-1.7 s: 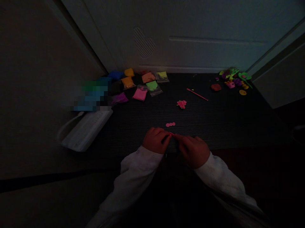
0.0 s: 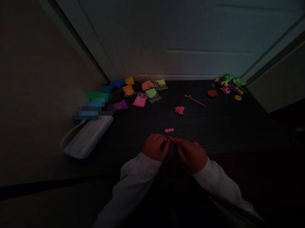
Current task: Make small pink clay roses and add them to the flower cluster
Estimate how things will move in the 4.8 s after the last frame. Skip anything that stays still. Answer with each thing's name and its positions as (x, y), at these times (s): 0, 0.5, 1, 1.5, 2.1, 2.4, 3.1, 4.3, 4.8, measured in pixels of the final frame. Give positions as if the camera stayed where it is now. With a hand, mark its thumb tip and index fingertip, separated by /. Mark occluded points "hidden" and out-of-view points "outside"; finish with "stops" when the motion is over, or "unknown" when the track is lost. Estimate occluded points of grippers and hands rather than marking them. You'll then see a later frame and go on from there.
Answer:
pink plastic clay knife: (176, 141) (204, 121) (206, 121) (207, 125) stops
tiny pink clay crumb: (169, 139) (169, 139) (169, 139) (171, 140) hidden hidden hidden (195, 119) (195, 119)
short pink clay strip: (168, 139) (168, 139) (164, 136) (163, 138) (161, 136) (160, 133) (160, 132) (165, 132) (163, 131)
left hand: (169, 143)/(167, 142) (168, 142)/(169, 140) (163, 140)/(164, 136) (163, 140)/(162, 138) (161, 137)/(161, 137) (160, 136)/(159, 133) (161, 136)/(158, 130) (169, 135)/(160, 122) (164, 133)/(159, 124)
right hand: (180, 148)/(174, 139) (206, 127)/(203, 118) (208, 125)/(208, 118) (174, 143)/(170, 139) (192, 121)/(193, 120) (192, 120)/(194, 120) (201, 117)/(200, 116) (173, 141)/(166, 133) (179, 130)/(178, 128)

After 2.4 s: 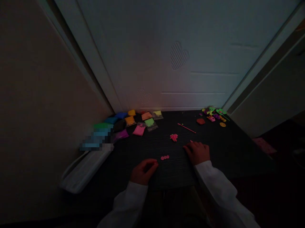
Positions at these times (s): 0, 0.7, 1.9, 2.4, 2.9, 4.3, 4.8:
small pink clay petal piece: hidden hidden hidden (171, 157) (179, 147) (175, 149) (176, 145)
short pink clay strip: (157, 161) (157, 160) (161, 160) (160, 159) (158, 155) stops
left hand: (157, 164)/(156, 161) (158, 164)/(156, 158) (165, 163)/(157, 150) (160, 162)/(156, 152) (159, 159)/(157, 153) (158, 159)/(156, 154) (158, 160)/(158, 157)
right hand: (186, 147)/(188, 147) (192, 144)/(192, 143) (169, 169)/(162, 161) (173, 158)/(173, 156) (183, 151)/(179, 149) (178, 151)/(177, 154) (180, 151)/(177, 145)

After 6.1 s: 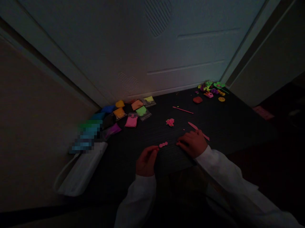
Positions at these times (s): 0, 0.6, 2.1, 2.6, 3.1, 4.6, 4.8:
small pink clay petal piece: (177, 143) (180, 141) (181, 140) (181, 139) (181, 139) (184, 139) (178, 136)
right hand: (179, 144)/(180, 142) (185, 145)/(183, 139) (185, 145)/(182, 141) (187, 146)/(183, 139) (187, 147)/(182, 140) (187, 142)/(185, 139) (181, 138)/(180, 137)

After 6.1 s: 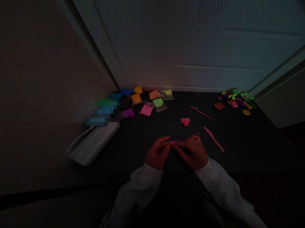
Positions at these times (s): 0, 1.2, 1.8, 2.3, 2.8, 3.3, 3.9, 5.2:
small pink clay petal piece: (175, 146) (178, 146) (180, 145) (181, 147) (188, 150) stops
right hand: (177, 149)/(175, 145) (179, 150)/(175, 145) (183, 149)/(179, 142) (183, 150)/(182, 147) (190, 151)/(189, 147) (191, 163)/(188, 149) (190, 163)/(187, 150) (193, 160)/(189, 148)

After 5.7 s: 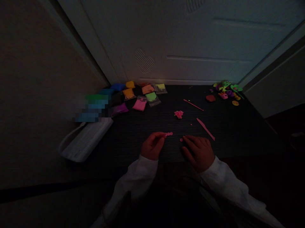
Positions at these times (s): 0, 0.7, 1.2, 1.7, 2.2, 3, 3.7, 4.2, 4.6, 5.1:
short pink clay strip: (165, 136) (157, 131) hidden hidden hidden hidden hidden hidden hidden hidden
left hand: (165, 137)/(165, 134) (157, 134)/(157, 129) (176, 147)/(182, 138) (182, 150)/(182, 139) (181, 150)/(182, 138) (178, 148)/(180, 138) (174, 145)/(176, 141) stops
right hand: (185, 148)/(183, 137) (187, 139)/(184, 134) (188, 140)/(183, 135) (188, 140)/(184, 135) (189, 140)/(185, 134) (188, 139)/(185, 135) (184, 140)/(182, 136) (184, 140)/(183, 138) (185, 139)/(184, 137) (186, 138)/(185, 137)

